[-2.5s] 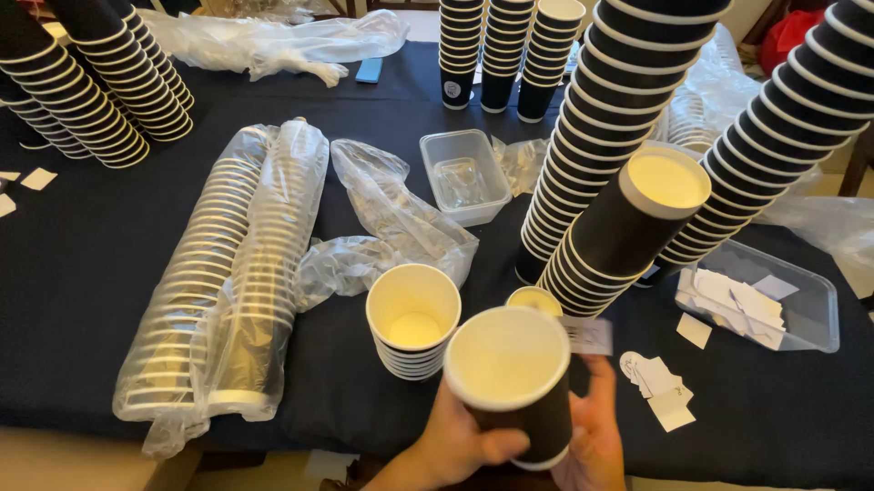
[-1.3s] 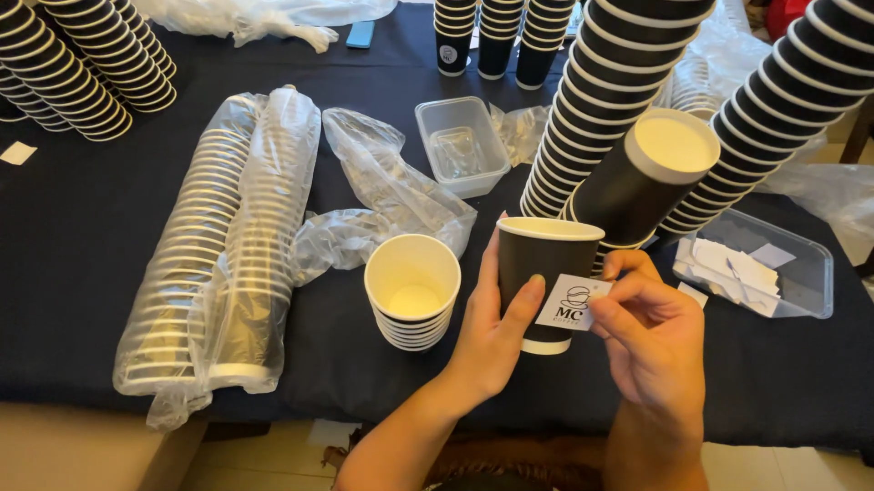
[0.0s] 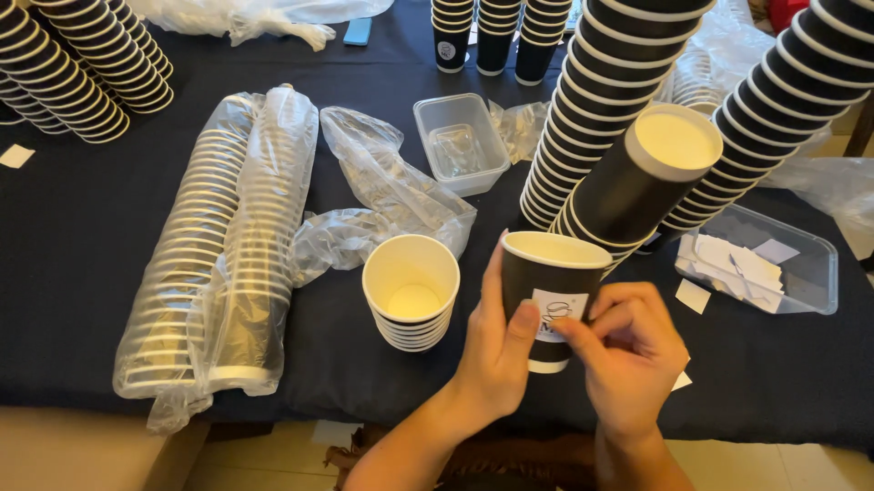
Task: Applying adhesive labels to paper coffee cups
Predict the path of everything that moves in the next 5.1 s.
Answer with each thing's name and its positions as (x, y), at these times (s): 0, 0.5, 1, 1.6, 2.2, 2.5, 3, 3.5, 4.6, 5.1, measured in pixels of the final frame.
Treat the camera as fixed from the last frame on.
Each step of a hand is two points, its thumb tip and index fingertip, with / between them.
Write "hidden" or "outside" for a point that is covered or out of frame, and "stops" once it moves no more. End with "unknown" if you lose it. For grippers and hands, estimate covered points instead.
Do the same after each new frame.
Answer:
black paper coffee cup: (549, 297) (550, 299) (541, 299) (419, 272) (401, 249) (401, 263) (405, 270) stops
white MC logo label: (557, 315) (561, 325) (559, 336) hidden hidden hidden hidden hidden hidden hidden
square label backing paper: hidden hidden hidden (530, 282) (727, 286) (780, 249) hidden hidden hidden hidden
left hand: (526, 304)/(501, 236) (523, 316)/(492, 246) (526, 335)/(479, 257) (480, 292)/(338, 285) (453, 268)/(329, 241) (451, 275)/(336, 243) (434, 305)/(305, 297) (401, 368)/(364, 384) (539, 376)/(546, 372) (531, 374)/(541, 378)
right hand: (557, 316)/(589, 340) (543, 311)/(588, 337) (561, 335)/(591, 328) (508, 304)/(529, 278) (713, 283)/(731, 290) (761, 239)/(774, 238) (703, 280)/(730, 248) (671, 322)/(693, 292) (628, 346)/(640, 306) (633, 339)/(643, 308)

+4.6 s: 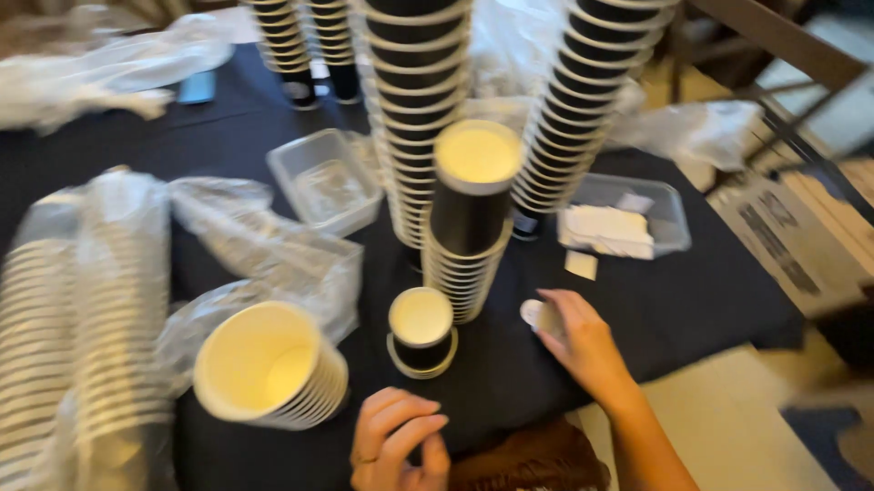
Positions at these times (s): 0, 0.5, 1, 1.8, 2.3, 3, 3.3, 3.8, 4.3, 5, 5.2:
white MC logo label: hidden hidden hidden (487, 387) (487, 384) (485, 344) (479, 350) (475, 352) stops
left hand: (432, 426)/(442, 417) (438, 414)/(450, 414) (443, 405)/(455, 411) (486, 396)/(475, 372) (481, 391)/(466, 371) (493, 361)/(476, 336) (491, 367)/(471, 342) (493, 373)/(467, 344) (491, 377)/(469, 350) stops
right hand: (542, 335)/(540, 295) (541, 329)/(540, 298) (554, 309)/(561, 279) (513, 389)/(509, 372) (518, 388)/(520, 387) (516, 362)/(515, 359) (515, 364)/(512, 364) (510, 369)/(509, 373) stops

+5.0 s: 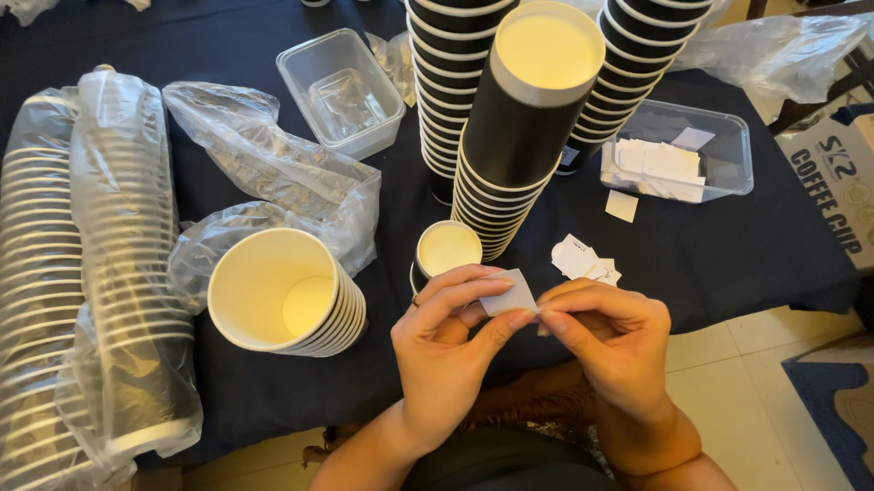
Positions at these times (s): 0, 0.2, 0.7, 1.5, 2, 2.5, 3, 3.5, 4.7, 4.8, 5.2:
black paper coffee cup: (447, 252) (447, 252) (447, 252) (447, 252) (447, 252) (447, 252) (447, 252) (443, 263) (499, 325) (501, 348) (493, 285)
white MC logo label: (508, 295) (508, 294) (508, 296) (563, 311) (674, 244) (568, 343) (522, 311) (489, 266) (612, 230) (564, 226) (642, 237)
square label backing paper: hidden hidden hidden hidden (540, 264) (497, 278) stops
left hand: (527, 319)/(505, 289) (527, 319)/(505, 289) (529, 321)/(506, 292) (535, 306)/(541, 307) (527, 274)/(515, 282) (521, 282)/(553, 315) (512, 306)/(498, 287) (467, 297)/(412, 271) (513, 405)/(406, 249) (512, 389)/(513, 281) (507, 347)/(427, 226)
right hand: (544, 315)/(541, 314) (545, 316)/(542, 315) (543, 316)/(543, 319) (586, 316)/(587, 315) (710, 257)/(710, 260) (593, 322)/(601, 314) (574, 296)/(557, 299) (492, 269)/(501, 268) (593, 297)/(605, 227) (573, 276)/(560, 228) (651, 281)/(641, 248)

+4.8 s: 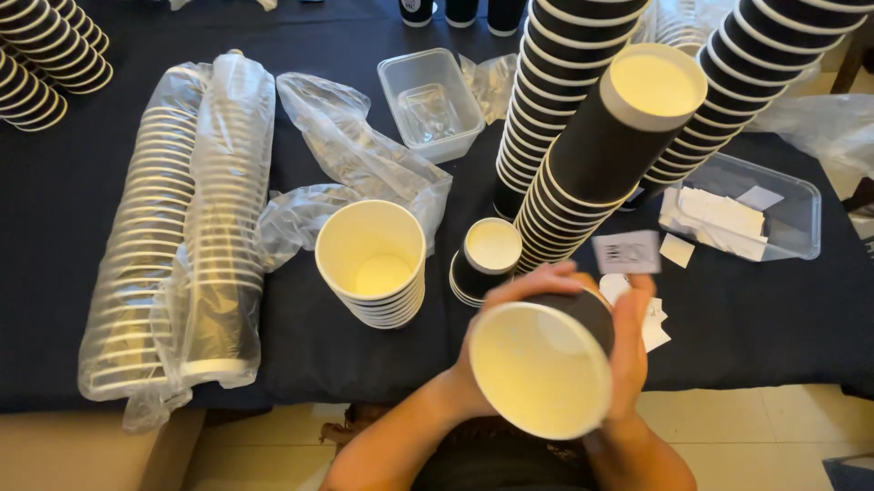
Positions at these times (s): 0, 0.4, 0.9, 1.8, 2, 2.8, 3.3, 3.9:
black paper coffee cup: (545, 357) (550, 296) (566, 302) (565, 314) (566, 328) (563, 325) (567, 319) (312, 244)
white MC logo label: (627, 252) (706, 272) (591, 339) (577, 349) (568, 349) (570, 352) (580, 361) hidden
left hand: (566, 383)/(576, 290) (565, 346)/(501, 229) (540, 346)/(504, 231) (564, 335)/(500, 252) (546, 326)/(506, 248) (539, 330)/(506, 256) (602, 393)/(505, 269) (441, 249)/(329, 206)
right hand: (631, 299)/(621, 256) (711, 313)/(702, 284) (599, 336)/(604, 349) (597, 327)/(618, 371) (635, 297)/(622, 352) (620, 317)/(626, 364) (614, 326)/(622, 356) (538, 267)/(537, 286)

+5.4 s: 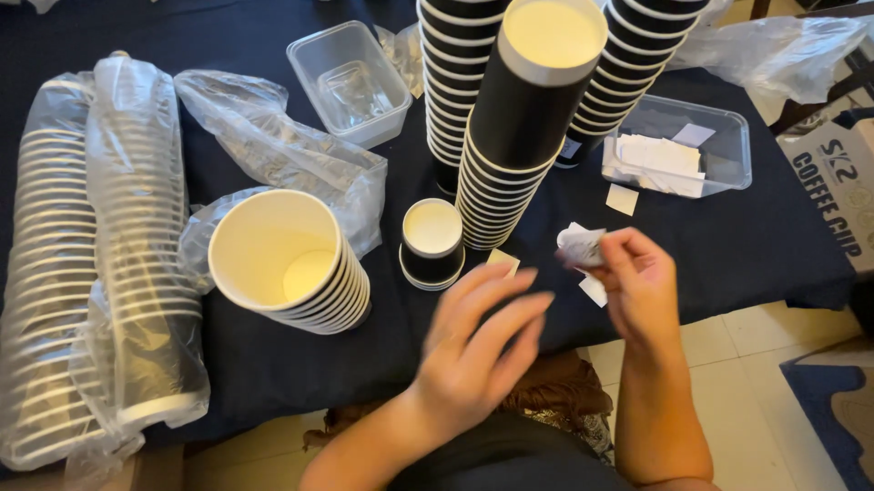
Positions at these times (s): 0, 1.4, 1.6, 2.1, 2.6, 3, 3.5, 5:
white MC logo label: (580, 247) (503, 289) (503, 290) (504, 292) (503, 291) (503, 292) (504, 291) (512, 276)
left hand: (535, 315)/(540, 297) (527, 306)/(510, 280) (526, 308)/(510, 279) (525, 314)/(512, 283) (527, 314)/(514, 282) (527, 315)/(513, 284) (526, 313)/(513, 282) (488, 271)/(496, 271)
right hand: (605, 240)/(592, 247) (536, 305)/(535, 299) (538, 304)/(535, 303) (536, 307)/(533, 306) (538, 308)/(532, 308) (539, 309)/(533, 309) (537, 305)/(534, 307) (613, 246)/(607, 252)

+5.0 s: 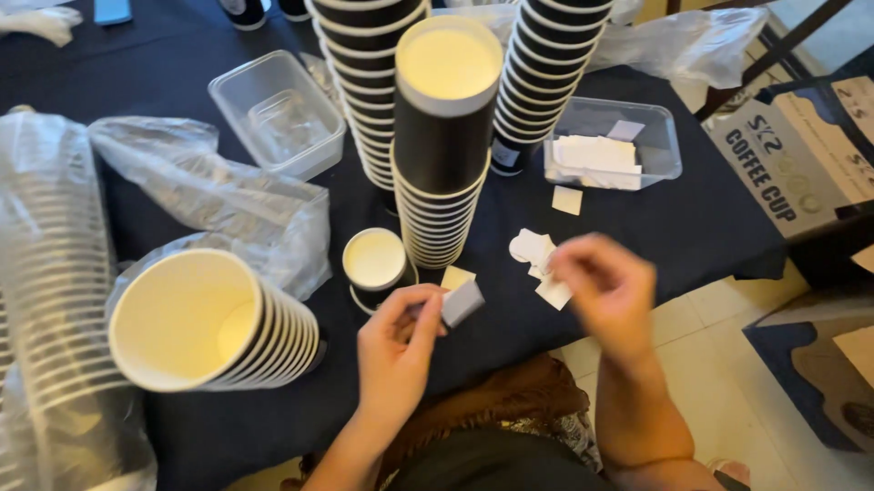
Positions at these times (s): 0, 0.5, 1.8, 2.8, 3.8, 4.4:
black paper coffee cup: (377, 267) (377, 267) (377, 267) (409, 273) (405, 297) (435, 298)
white MC logo label: (462, 303) (540, 270) (509, 276) (381, 244) (535, 282) (552, 256)
left hand: (437, 301)/(445, 299) (536, 283)/(544, 280) (505, 296)/(493, 310) (420, 315)/(335, 253) (372, 373)/(333, 262) (448, 349)/(391, 259)
right hand: (557, 259)/(552, 266) (535, 295)/(536, 270) (520, 294)/(518, 287) (371, 303)/(392, 237) (469, 359)/(531, 293) (557, 301)/(566, 258)

